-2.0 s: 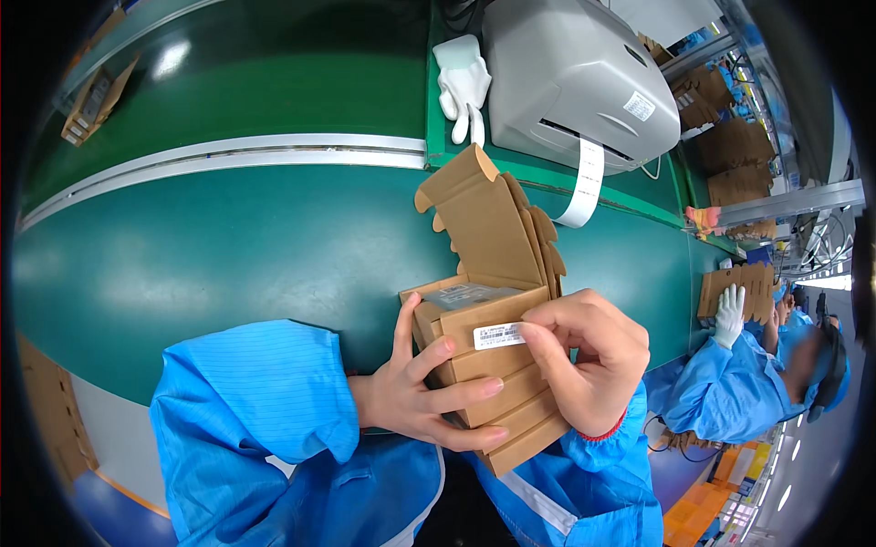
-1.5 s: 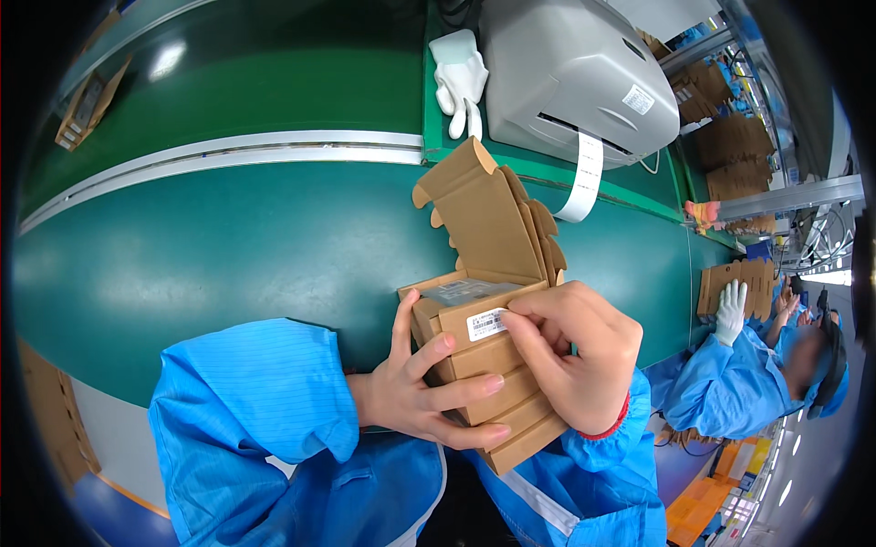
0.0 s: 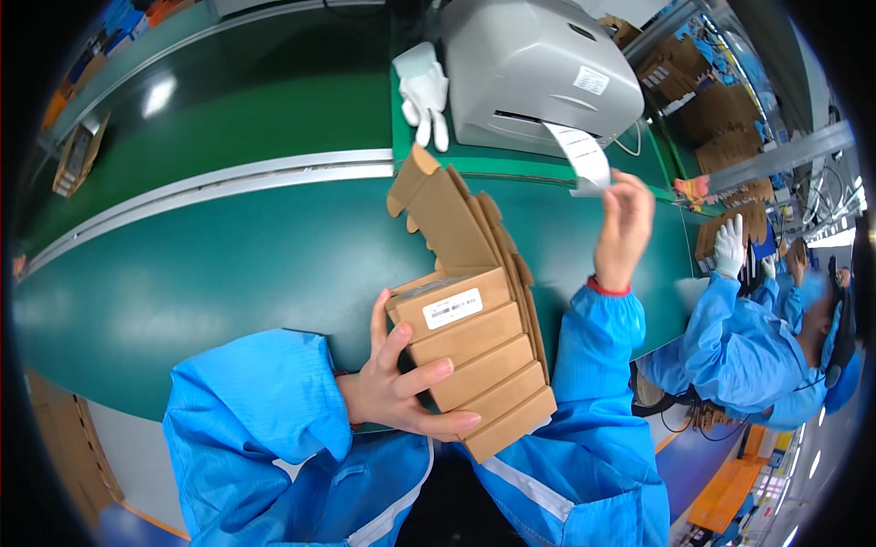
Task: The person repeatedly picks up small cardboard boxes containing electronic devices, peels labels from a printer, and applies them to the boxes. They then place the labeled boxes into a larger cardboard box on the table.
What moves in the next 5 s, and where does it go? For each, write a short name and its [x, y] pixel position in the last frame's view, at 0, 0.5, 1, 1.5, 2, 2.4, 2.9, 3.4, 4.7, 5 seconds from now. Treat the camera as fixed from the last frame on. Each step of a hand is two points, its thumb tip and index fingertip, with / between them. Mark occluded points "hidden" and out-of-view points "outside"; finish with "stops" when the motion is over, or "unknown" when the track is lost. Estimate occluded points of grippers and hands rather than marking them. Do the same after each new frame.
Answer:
white label backing strip: [586, 157] [541, 184] [541, 184] [547, 185] [551, 160] [550, 156] [559, 192] stops
white barcode label: [453, 309] [460, 308] [454, 311] [438, 303] [444, 302] [445, 301] [453, 300] hidden [442, 292] [431, 293]
white barcode label: hidden [469, 349] [467, 346] [457, 338] [462, 336] [463, 337] [469, 337] hidden [460, 329] [450, 331]
white barcode label: hidden hidden hidden hidden hidden hidden [478, 381] [476, 376] [475, 363] [468, 365]
right hand: [615, 189]/[615, 189] [495, 338]/[500, 327] [486, 345]/[496, 333] [555, 178]/[557, 156] [560, 160]/[561, 148] [567, 165]/[569, 163] [495, 376]/[508, 367] [491, 372]/[505, 362] [578, 273]/[600, 240] [502, 406]/[517, 398]

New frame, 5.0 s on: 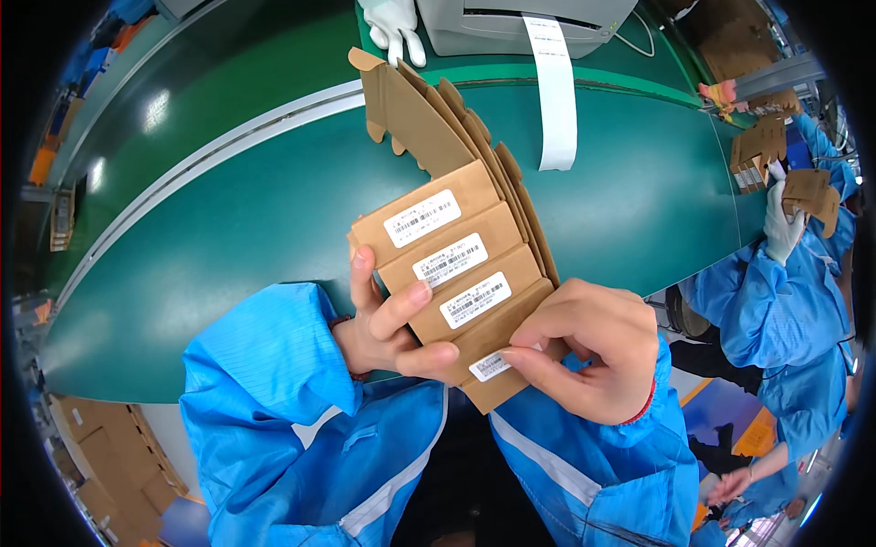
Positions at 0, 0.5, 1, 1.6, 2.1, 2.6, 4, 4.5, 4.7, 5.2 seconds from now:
stack of small cardboard boxes: [463, 280] [464, 279] [463, 285] [461, 281] [465, 283] [461, 285] [485, 282] [469, 285] [464, 288] [490, 287]
white label backing strip: [556, 96] [556, 96] [556, 96] [562, 92] [576, 82] stops
white barcode label: [422, 217] [422, 219] [415, 221] [414, 218] [418, 210] [410, 211] [452, 198] [447, 212] [443, 218] [462, 221]
white barcode label: [450, 260] [450, 261] [443, 261] [440, 258] [448, 256] [442, 259] [486, 256] [477, 265] [472, 270] [489, 278]
white barcode label: [475, 299] [476, 302] [467, 300] [465, 295] [476, 300] [471, 304] [506, 306] [500, 313] [495, 318] [507, 327]
white barcode label: [493, 364] [499, 341] [491, 335] [487, 330] [500, 339] [497, 343] [517, 345] [516, 351] [513, 355] hidden
left hand: [467, 360]/[461, 369] [465, 330]/[471, 366] [459, 336]/[467, 362] [459, 340]/[465, 355] [473, 343]/[470, 373] [461, 351]/[465, 371] [460, 355]/[473, 345] [457, 348]/[466, 349] [470, 315]/[457, 351] [458, 364]/[472, 361]
right hand: [514, 350]/[531, 339] [515, 336]/[527, 305] [587, 84]/[595, 59] [561, 69]/[565, 58] [531, 391]/[540, 376] [520, 385]/[522, 366] [556, 409]/[595, 392] [566, 403]/[599, 336] [550, 395]/[580, 322] [567, 464]/[564, 428]

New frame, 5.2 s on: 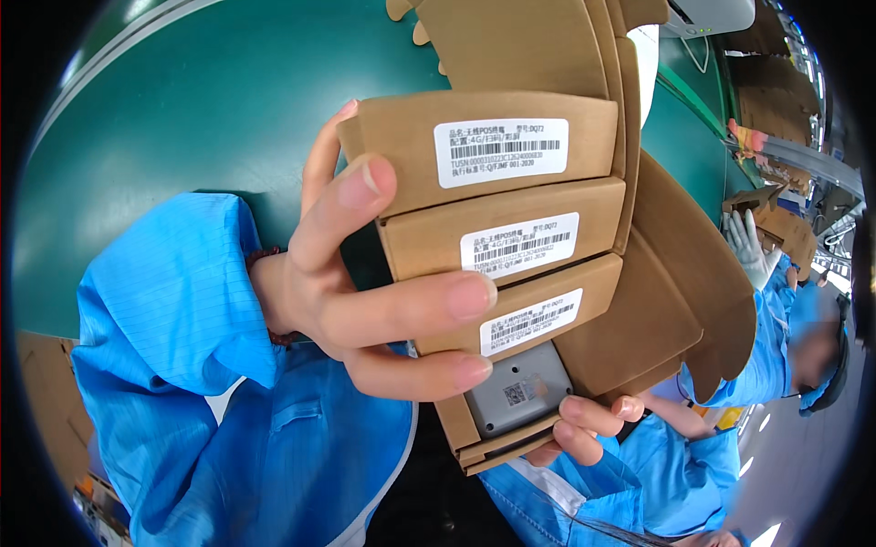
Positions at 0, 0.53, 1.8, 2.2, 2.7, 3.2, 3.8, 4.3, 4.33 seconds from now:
left hand: [441, 354]/[484, 369] [459, 333]/[489, 358] unknown
right hand: [538, 474]/[542, 435] [566, 446]/[550, 408] unknown

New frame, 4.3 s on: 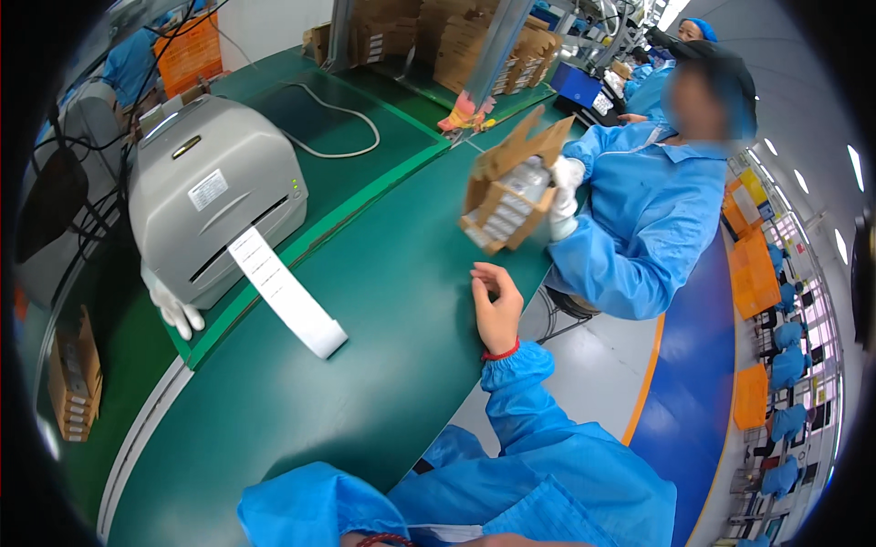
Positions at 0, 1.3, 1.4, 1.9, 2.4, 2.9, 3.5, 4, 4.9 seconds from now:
stack of small cardboard boxes: [509, 198] [355, 241] [353, 244] [426, 330] [435, 380] [444, 365] [463, 387] [454, 389] [475, 365]
left hand: [480, 533]/outside [278, 260]/[288, 244] [283, 269]/[293, 255] [364, 360]/[376, 333] [381, 419]/[364, 386] [354, 367]/[352, 339] [374, 344]/[355, 305] [435, 483]/[452, 471] [489, 456]/[527, 444]
right hand: [477, 284]/[479, 270] [431, 209]/[400, 192] [424, 207]/[392, 197] [494, 301]/[464, 276] [495, 341]/[470, 315] [496, 327]/[479, 299] [527, 281]/[505, 248] [506, 284]/[473, 248] [506, 313]/[504, 319]

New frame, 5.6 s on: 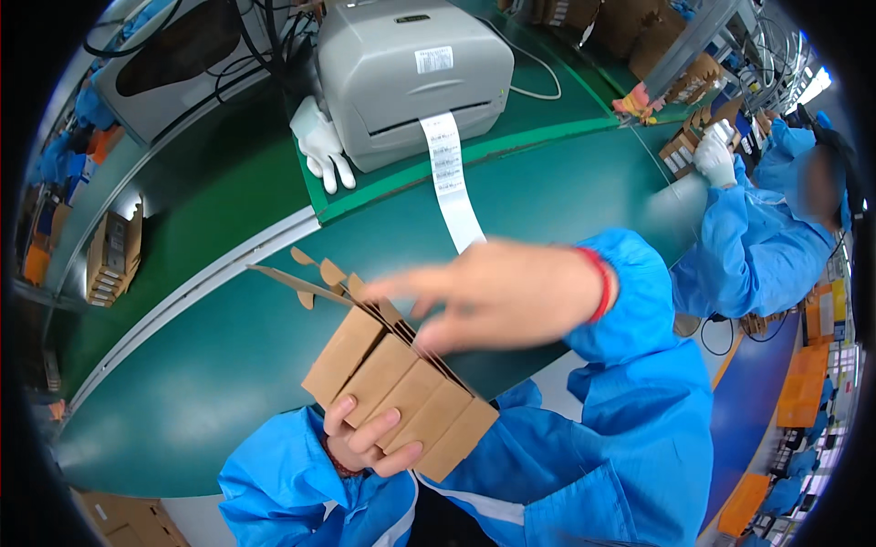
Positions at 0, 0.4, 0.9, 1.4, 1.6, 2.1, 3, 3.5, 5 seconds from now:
stack of small cardboard boxes: [397, 390] [409, 385] [416, 382] [417, 379] [417, 377] [414, 374] [422, 375] [415, 374] [414, 370]
white label backing strip: [450, 185] [465, 203] [485, 172] [449, 186] [449, 186] [449, 186] [449, 186] [471, 173] [468, 166]
white barcode label: hidden hidden hidden [363, 354] [362, 355] [351, 347] [389, 347] [378, 342] [377, 341]
white barcode label: hidden hidden hidden hidden hidden hidden hidden [489, 156] [404, 367]
left hand: [427, 445]/[430, 450] [425, 443]/[424, 440] [439, 437]/[445, 440] [442, 428]/[449, 436] [444, 428]/[449, 434] [442, 426]/[449, 433] [442, 429]/[450, 433] [437, 428]/[443, 435] [439, 430]/[435, 437]
right hand: [430, 342]/[379, 287] [466, 179]/[464, 157] [517, 148]/[512, 146] [376, 344]/[374, 333] [375, 342]/[374, 333] [368, 333]/[350, 314] [492, 164]/[490, 142] [501, 156]/[503, 152] [480, 153]/[473, 123]

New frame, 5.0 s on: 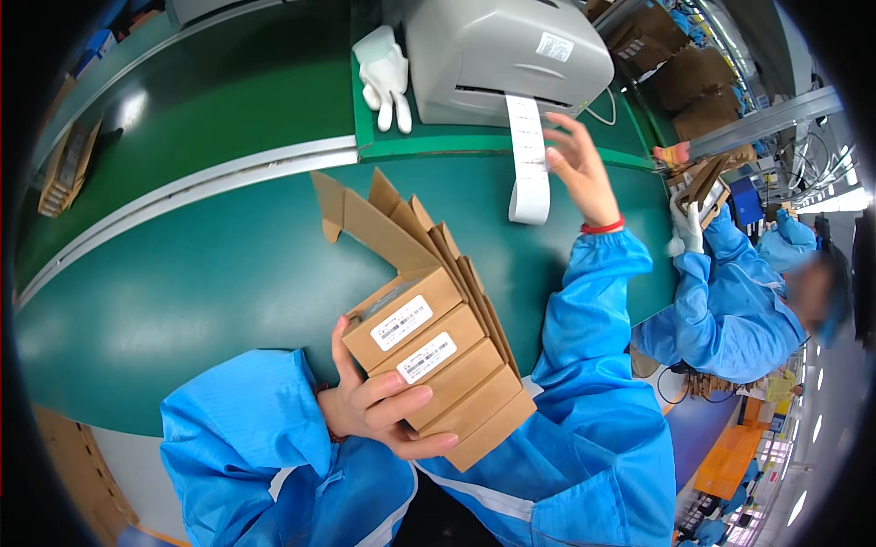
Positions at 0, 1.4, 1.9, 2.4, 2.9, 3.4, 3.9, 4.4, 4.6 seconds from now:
white label backing strip: [528, 161] [528, 161] [528, 161] [538, 158] [521, 198] [521, 198] [532, 171] stops
white barcode label: [401, 321] [406, 323] [398, 322] [395, 317] [404, 319] [396, 322] [389, 316] stops
white barcode label: hidden [446, 395] [450, 389] [444, 382] [464, 395] [459, 398] [444, 384] stops
white barcode label: hidden hidden hidden [546, 147] [475, 432] [461, 433] [466, 412] stops
white barcode label: hidden hidden hidden hidden hidden hidden [529, 142] [558, 151] hidden
left hand: [450, 428]/[458, 440] [453, 418]/[460, 442] [445, 422]/[457, 440] [437, 417]/[448, 436] [452, 453]/[468, 465] [451, 448]/[462, 458] [448, 423]/[450, 440] [446, 429]/[454, 440] [448, 430]/[451, 450]
right hand: [546, 152]/[549, 119] [468, 384]/[476, 375] [565, 156]/[578, 132] [558, 149]/[559, 147] [493, 422]/[505, 407] [476, 414]/[496, 394] [546, 144]/[548, 113] [579, 156]/[581, 151] [550, 368]/[547, 374]

